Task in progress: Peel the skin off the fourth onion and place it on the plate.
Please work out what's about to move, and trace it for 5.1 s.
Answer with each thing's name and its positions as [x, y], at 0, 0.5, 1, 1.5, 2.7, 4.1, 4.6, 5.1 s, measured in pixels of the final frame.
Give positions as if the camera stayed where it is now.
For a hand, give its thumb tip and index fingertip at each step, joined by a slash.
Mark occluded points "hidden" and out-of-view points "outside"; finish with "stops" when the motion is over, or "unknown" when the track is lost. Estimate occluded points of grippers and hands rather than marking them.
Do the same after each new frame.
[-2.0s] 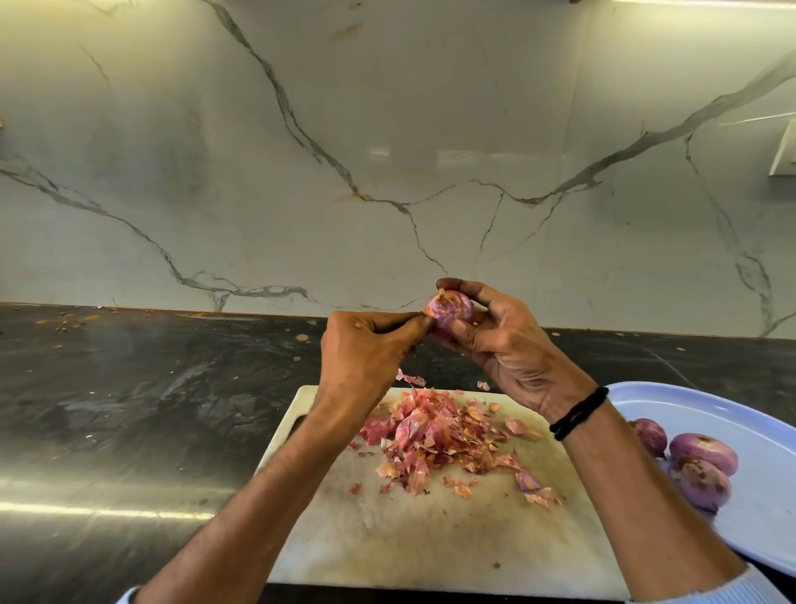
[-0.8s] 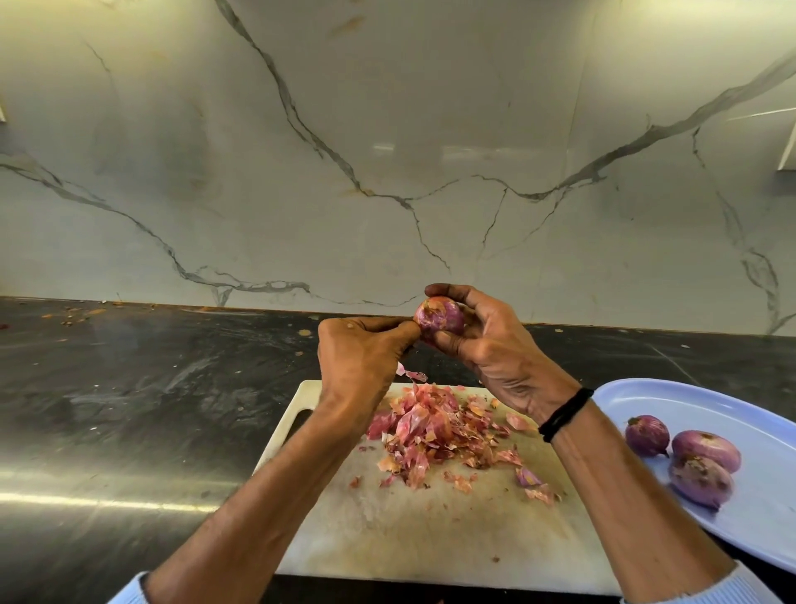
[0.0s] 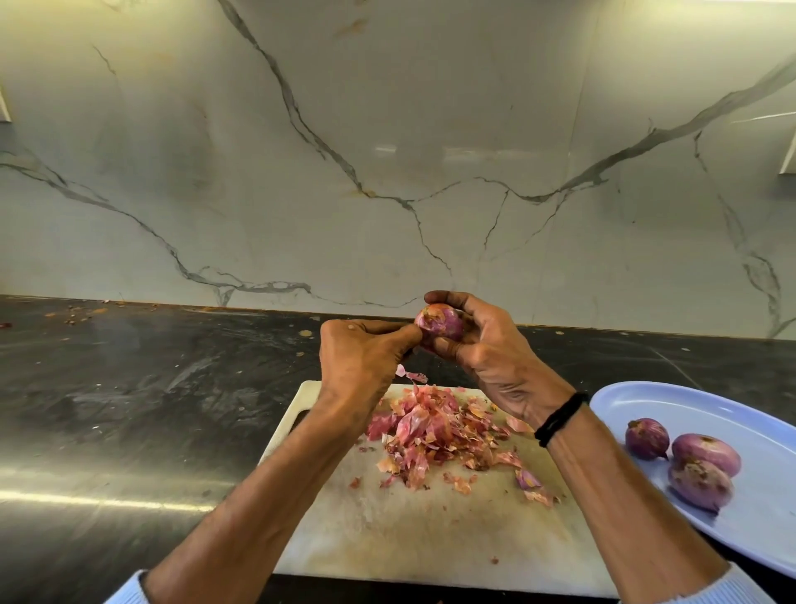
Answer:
red onion: [440, 323] [441, 311] [446, 299] [435, 313] [438, 310] [448, 306] stops
left hand: [423, 327]/[417, 321] [414, 317]/[411, 309] [429, 313]/[421, 296] [428, 323]/[426, 320] [379, 298]/[371, 305] [411, 306]/[414, 294] [392, 327]/[411, 305] [406, 304]/[405, 284]
right hand: [428, 347]/[426, 304] [434, 334]/[431, 289] [442, 325]/[442, 279] [428, 343]/[428, 293] [445, 337]/[430, 287] [452, 314]/[430, 294] stops

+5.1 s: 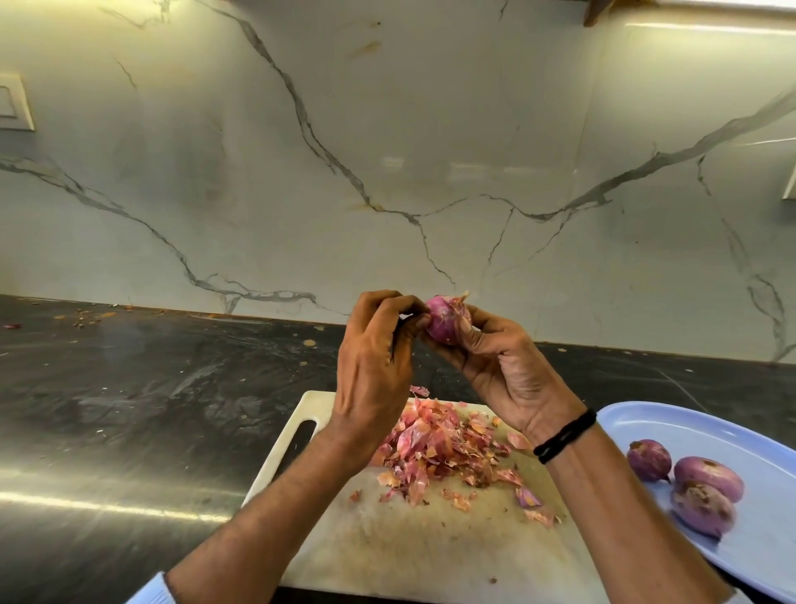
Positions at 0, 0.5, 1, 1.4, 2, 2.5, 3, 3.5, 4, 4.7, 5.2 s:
red onion: [448, 320] [432, 325] [460, 305] [484, 299] [446, 311] [446, 311] [446, 309] [451, 316] [449, 317] [449, 323] [451, 327]
left hand: [411, 318]/[411, 298] [395, 335]/[403, 309] [397, 345]/[416, 324] [405, 343]/[414, 334] [440, 325]/[422, 293] [451, 339]/[417, 288] [457, 341]/[422, 297] [438, 336]/[441, 298] [436, 335]/[441, 309] [422, 339]/[434, 306] [433, 339]/[441, 315]
right hand: [453, 327]/[432, 307] [442, 331]/[418, 313] [473, 303]/[447, 304] [508, 291]/[458, 297] [466, 319]/[442, 296] [469, 301]/[444, 297] [472, 297]/[438, 302] [477, 295]/[443, 300] [470, 300]/[439, 304] [464, 302]/[445, 313] [459, 312]/[449, 316]

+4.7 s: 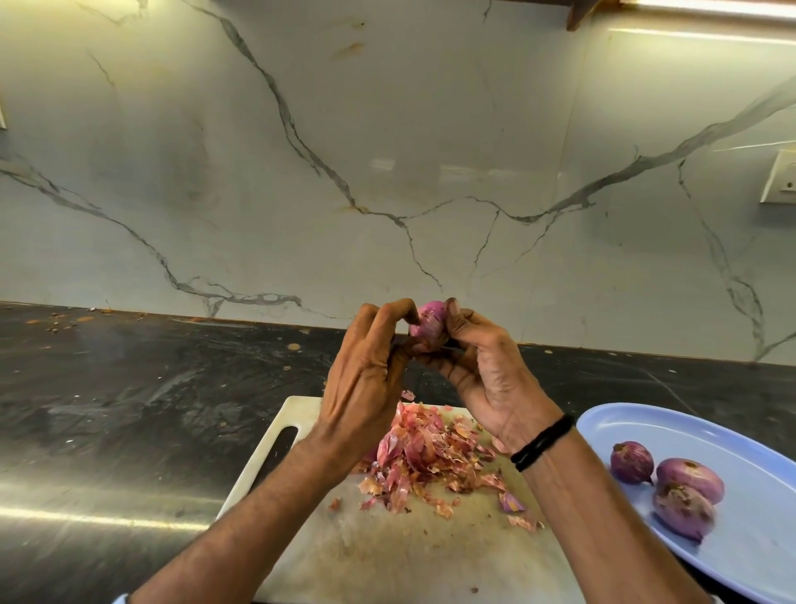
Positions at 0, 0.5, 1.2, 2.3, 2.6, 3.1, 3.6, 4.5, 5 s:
red onion: [430, 326] [433, 331] [435, 339] [436, 350] [436, 348] [435, 349] [436, 341] [444, 336] [450, 330]
left hand: [404, 343]/[415, 310] [414, 342]/[422, 318] [420, 345]/[424, 336] [429, 352]/[436, 315] [421, 352]/[427, 316] [413, 352]/[423, 307] [412, 351]/[417, 340] [405, 351]/[417, 330] [398, 334]/[409, 313]
right hand: [445, 305]/[427, 316] [440, 315]/[431, 320] [439, 313]/[443, 325] [437, 312]/[434, 325] [442, 309]/[415, 325] [443, 315]/[412, 329] [447, 309]/[416, 321] [457, 311]/[425, 315] [474, 307]/[440, 301]

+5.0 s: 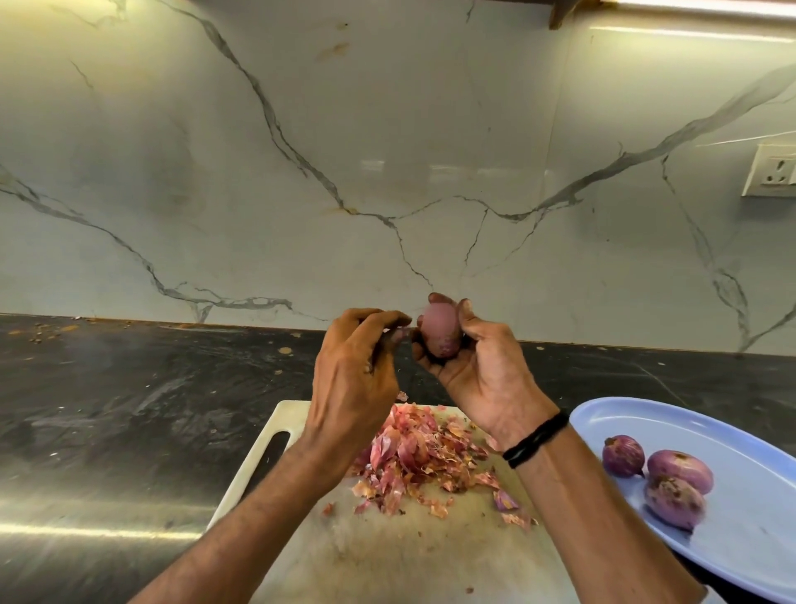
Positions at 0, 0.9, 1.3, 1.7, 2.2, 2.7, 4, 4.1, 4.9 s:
red onion: [440, 330] [430, 348] [428, 339] [434, 339] [436, 342] [436, 336] [386, 327] [389, 328] [385, 322]
left hand: [388, 336]/[398, 315] [401, 350]/[410, 333] [388, 341]/[387, 325] [401, 339]/[399, 304] [397, 362]/[407, 340] [421, 352]/[423, 306] [374, 315]/[390, 301] [374, 317]/[390, 302] [372, 313]/[384, 296]
right hand: [463, 307]/[429, 302] [443, 317]/[411, 318] [450, 321]/[416, 324] [449, 324]/[419, 324] [454, 324]/[423, 325] [460, 305]/[417, 328] [399, 344]/[406, 310] [400, 348]/[405, 316] [408, 328]/[415, 307]

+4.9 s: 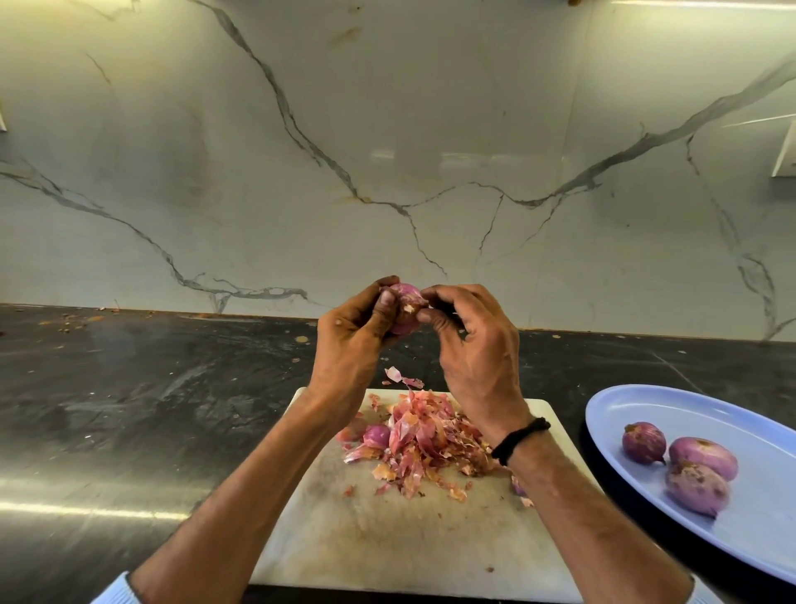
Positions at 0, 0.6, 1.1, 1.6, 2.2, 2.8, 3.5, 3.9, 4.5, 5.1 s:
red onion: [403, 308] [398, 307] [385, 302] [395, 309] [392, 321] [390, 327] [366, 318] [387, 329] [383, 343] [372, 333]
left hand: [391, 299]/[402, 282] [384, 295]/[395, 285] [367, 285]/[384, 288] [375, 291]/[395, 300] [375, 287]/[399, 291] [383, 304]/[399, 304] [339, 308]/[368, 318] [377, 287]/[394, 327] [377, 299]/[386, 343] [360, 294]/[380, 333]
right hand: [426, 313]/[432, 293] [434, 331]/[420, 323] [408, 326]/[415, 289] [459, 324]/[444, 310] [399, 340]/[408, 303] [403, 347]/[397, 323] [428, 323]/[428, 322] [402, 347]/[398, 315] [408, 363]/[396, 350] [401, 340]/[413, 327]

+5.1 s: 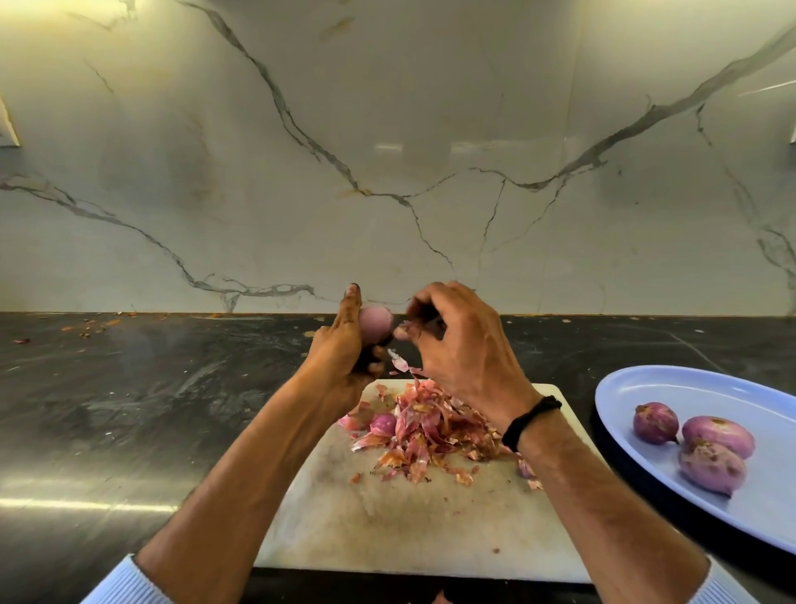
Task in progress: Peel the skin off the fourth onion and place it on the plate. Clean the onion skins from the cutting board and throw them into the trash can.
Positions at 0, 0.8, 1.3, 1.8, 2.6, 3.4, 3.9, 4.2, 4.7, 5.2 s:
red onion: [374, 324] [383, 320] [611, 393] outside outside stops
white plastic cutting board: [432, 467] [432, 467] [432, 467] [432, 467] [442, 469] [413, 407] [395, 357] [392, 326] [394, 356] [381, 362]
pile of onion skins: [429, 428] [429, 428] [429, 428] [429, 428] [429, 428] [410, 382] [414, 464] [367, 496] [367, 496] hidden
left hand: [360, 285]/[383, 323] [368, 269]/[387, 311] [439, 310]/[424, 328] [366, 371]/[365, 375] [315, 414]/[288, 444] [236, 384]/[254, 398] [225, 309]/[214, 336] unknown
right hand: [402, 329]/[413, 316] [405, 374]/[407, 306] [564, 410]/[592, 365] outside [561, 432]/[569, 435] [616, 402]/[612, 396] [598, 358]/[584, 339] [610, 327]/[582, 309] [585, 357]/[569, 343] [563, 385]/[568, 362]

